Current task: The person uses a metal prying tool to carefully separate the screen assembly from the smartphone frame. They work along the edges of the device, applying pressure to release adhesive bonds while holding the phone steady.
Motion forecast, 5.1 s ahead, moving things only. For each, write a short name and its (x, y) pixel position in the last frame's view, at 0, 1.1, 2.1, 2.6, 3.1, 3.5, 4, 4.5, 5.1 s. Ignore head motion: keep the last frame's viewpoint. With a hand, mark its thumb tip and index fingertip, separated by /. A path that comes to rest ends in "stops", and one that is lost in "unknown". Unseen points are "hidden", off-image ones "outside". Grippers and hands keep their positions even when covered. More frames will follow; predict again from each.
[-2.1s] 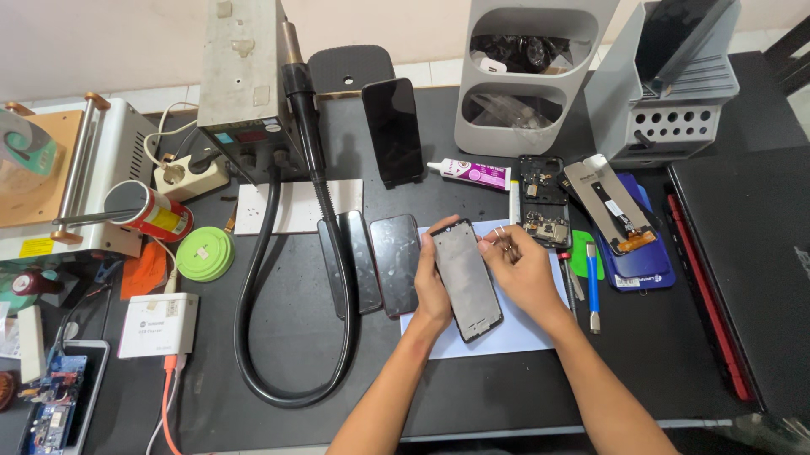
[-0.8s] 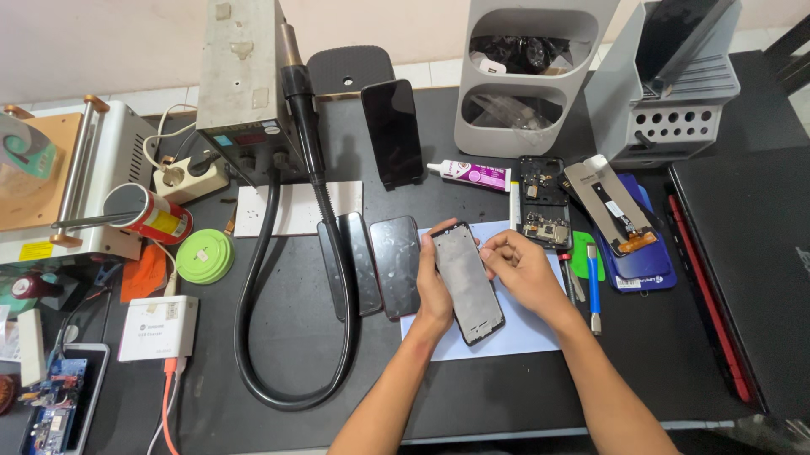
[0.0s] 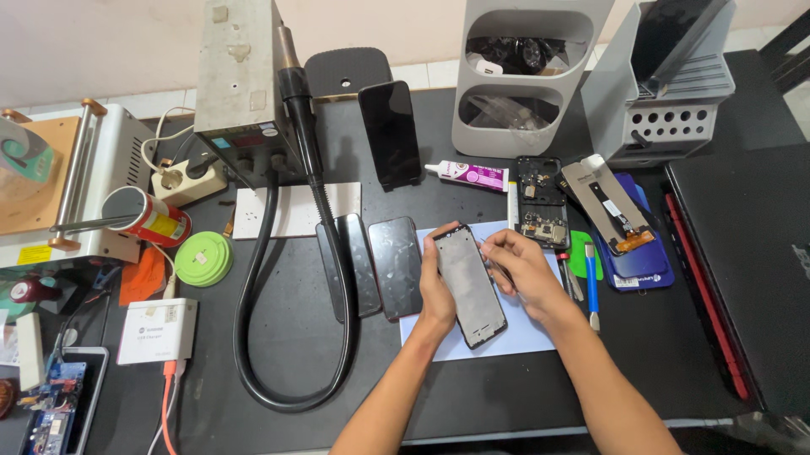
phone frame with grey inner plate: (470, 287) (467, 290) (462, 293) (459, 290) (463, 296) (461, 295) (460, 296) stops
thin metal prying tool: (502, 273) (500, 275) (495, 281) (498, 284) (498, 257) (497, 258) (492, 266) stops
left hand: (424, 239)/(457, 226) (425, 245)/(457, 233) (422, 250)/(452, 239) (415, 251)/(446, 237) (426, 252)/(456, 243) stops
right hand: (486, 247)/(485, 254) (484, 248)/(484, 256) (480, 255)/(478, 264) (486, 253)/(484, 258) (472, 255)/(480, 259) (470, 262)/(477, 259) (472, 258)/(475, 259) (479, 251)/(476, 258) (465, 262)/(470, 262)

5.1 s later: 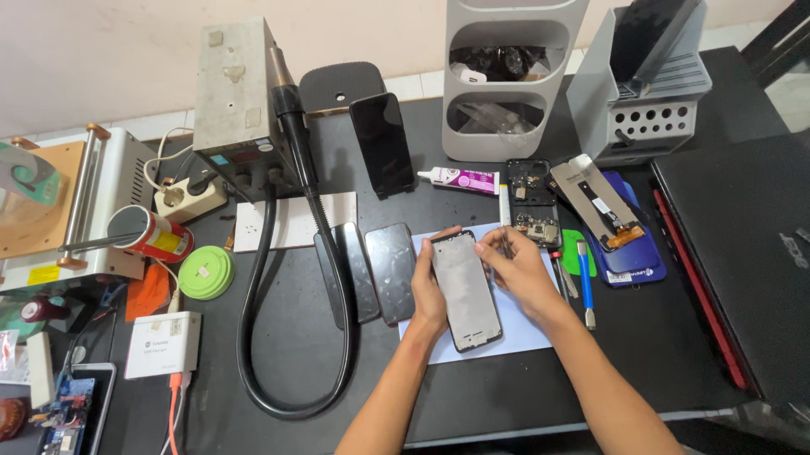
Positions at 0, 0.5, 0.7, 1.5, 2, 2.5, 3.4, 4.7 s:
phone frame with grey inner plate: (466, 292) (461, 291) (459, 290) (455, 293) (455, 296) (453, 296) (449, 298) (435, 306)
thin metal prying tool: (508, 245) (500, 255) (504, 247) (486, 263) (488, 262) (489, 268) (489, 257) (468, 282)
left hand: (423, 238)/(459, 228) (421, 240)/(455, 228) (419, 243)/(453, 232) (418, 247)/(448, 237) (420, 252)/(450, 242) (418, 255)/(446, 244) (417, 260)/(443, 250) (412, 266)/(442, 259)
right hand: (477, 249)/(483, 249) (479, 261)/(476, 248) (480, 252)/(478, 246) (467, 277)/(467, 260) (465, 261)/(466, 257) (469, 274)/(467, 262) (475, 252)/(475, 264) (462, 253)/(461, 267)

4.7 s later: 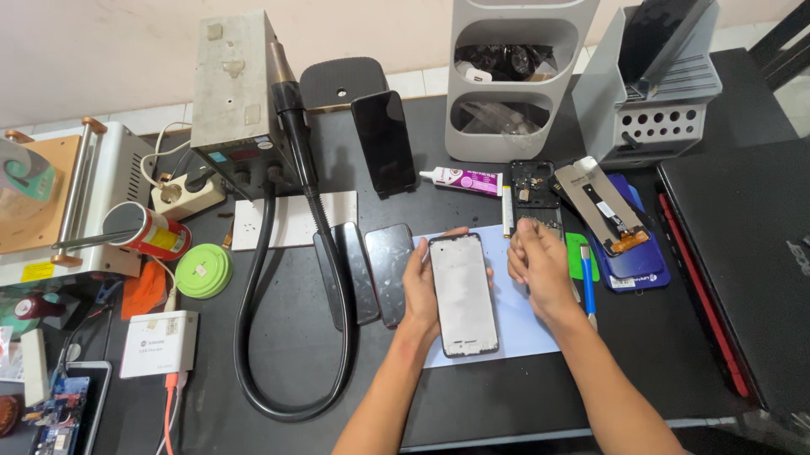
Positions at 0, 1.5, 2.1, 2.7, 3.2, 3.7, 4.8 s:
phone frame with grey inner plate: (463, 294) (490, 301) (488, 296) (481, 299) (479, 305) (482, 299) (477, 303)
thin metal prying tool: (525, 253) (530, 252) (532, 241) (509, 259) (502, 261) (510, 260) (500, 267)
left hand: (424, 226)/(475, 215) (470, 221)/(527, 244) (464, 225)/(519, 245) (459, 229)/(506, 232) (465, 232)/(513, 252) (455, 233)/(503, 231) (455, 239)/(501, 240)
right hand: (514, 200)/(511, 227) (512, 240)/(504, 224) (515, 232)/(512, 217) (494, 246)/(490, 236) (492, 251)/(482, 238) (496, 248)/(492, 236) (486, 254)/(476, 238)

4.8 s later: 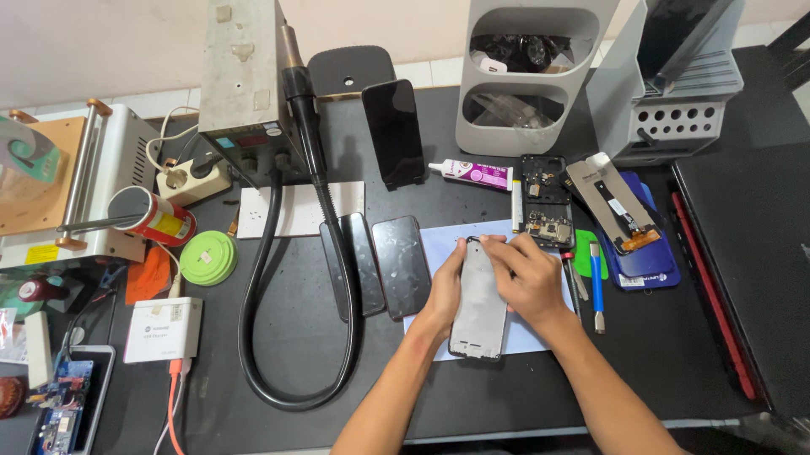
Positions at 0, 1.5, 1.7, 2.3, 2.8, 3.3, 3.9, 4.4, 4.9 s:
phone frame with grey inner plate: (481, 298) (476, 301) (475, 308) (464, 312) (459, 313) (461, 299) (463, 309) stops
thin metal prying tool: (505, 263) (513, 252) (508, 257) (489, 268) (495, 268) (494, 261) (489, 266) stops
left hand: (461, 235)/(506, 237) (463, 237)/(507, 251) (474, 244)/(517, 264) (475, 252)/(509, 280) (471, 257)/(503, 285) (448, 246)/(490, 258) (459, 255)/(496, 273) stops
right hand: (492, 250)/(482, 234) (494, 248)/(499, 230) (490, 255)/(492, 242) (473, 262)/(473, 255) (478, 252)/(478, 253) (474, 253)/(482, 244) (467, 260)/(471, 256) stops

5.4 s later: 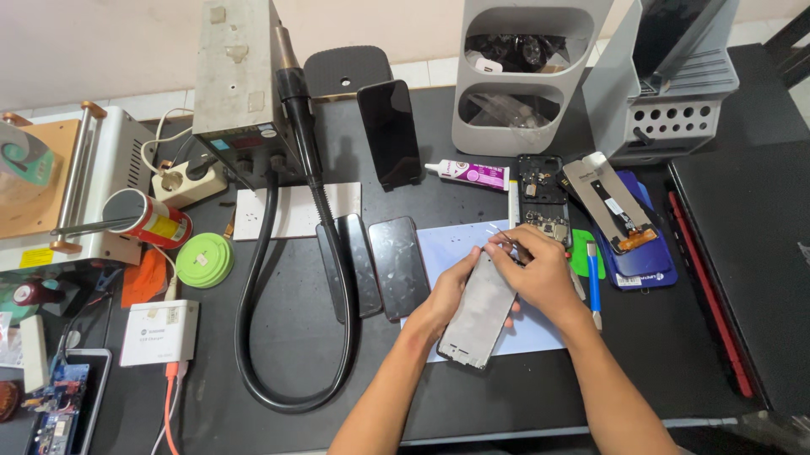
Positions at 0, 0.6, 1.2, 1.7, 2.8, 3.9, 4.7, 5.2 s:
phone frame with grey inner plate: (480, 308) (485, 309) (487, 310) (491, 307) (498, 282) (502, 287) (492, 293) (495, 291)
thin metal prying tool: (514, 250) (519, 248) (506, 254) (525, 250) (522, 249) (530, 244) (511, 259) (522, 252)
left hand: (482, 236)/(527, 260) (484, 234)/(531, 262) (488, 237)/(529, 261) (494, 227)/(546, 263) (467, 208)/(513, 212) (475, 207)/(524, 211) (465, 206)/(524, 215) (469, 205)/(525, 210)
right hand: (488, 245)/(491, 233) (492, 241)/(494, 229) (497, 249)/(502, 238) (518, 236)/(531, 228) (502, 231)/(498, 215) (511, 234)/(507, 219) (498, 252)/(494, 240) (504, 247)/(501, 227)

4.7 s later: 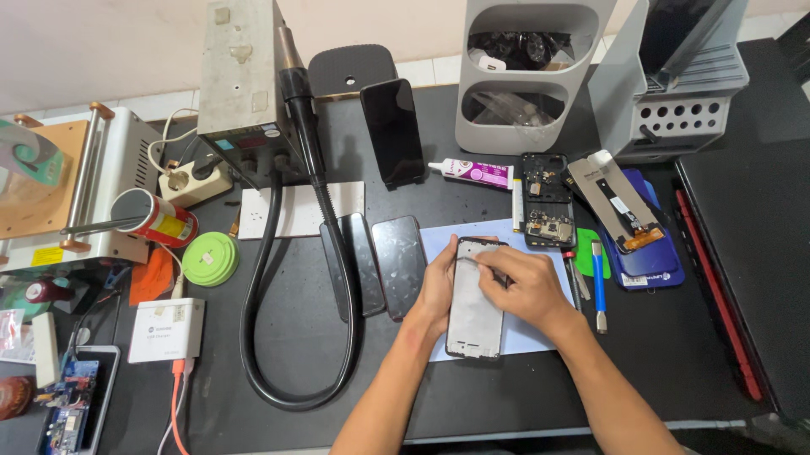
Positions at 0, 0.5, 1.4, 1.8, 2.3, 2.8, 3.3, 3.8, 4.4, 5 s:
thin metal prying tool: (491, 270) (499, 265) (497, 261) (495, 261) (491, 263) (483, 267) (483, 264) (479, 270) stops
left hand: (456, 225)/(504, 233) (459, 225)/(504, 229) (461, 225)/(505, 229) (460, 225)/(503, 231) (456, 227)/(497, 235) (453, 231)/(493, 238) (451, 235)/(484, 250) (449, 238)/(484, 245) (449, 241)/(482, 256) (450, 242)/(488, 255)
right hand: (481, 264)/(478, 255) (486, 260)/(483, 245) (475, 256)/(485, 246) (472, 253)/(482, 242) (469, 255)/(478, 246) (458, 257)/(467, 247) (463, 254)/(471, 247) (458, 263)/(466, 255) (460, 259)/(467, 253) (455, 264)/(460, 252)

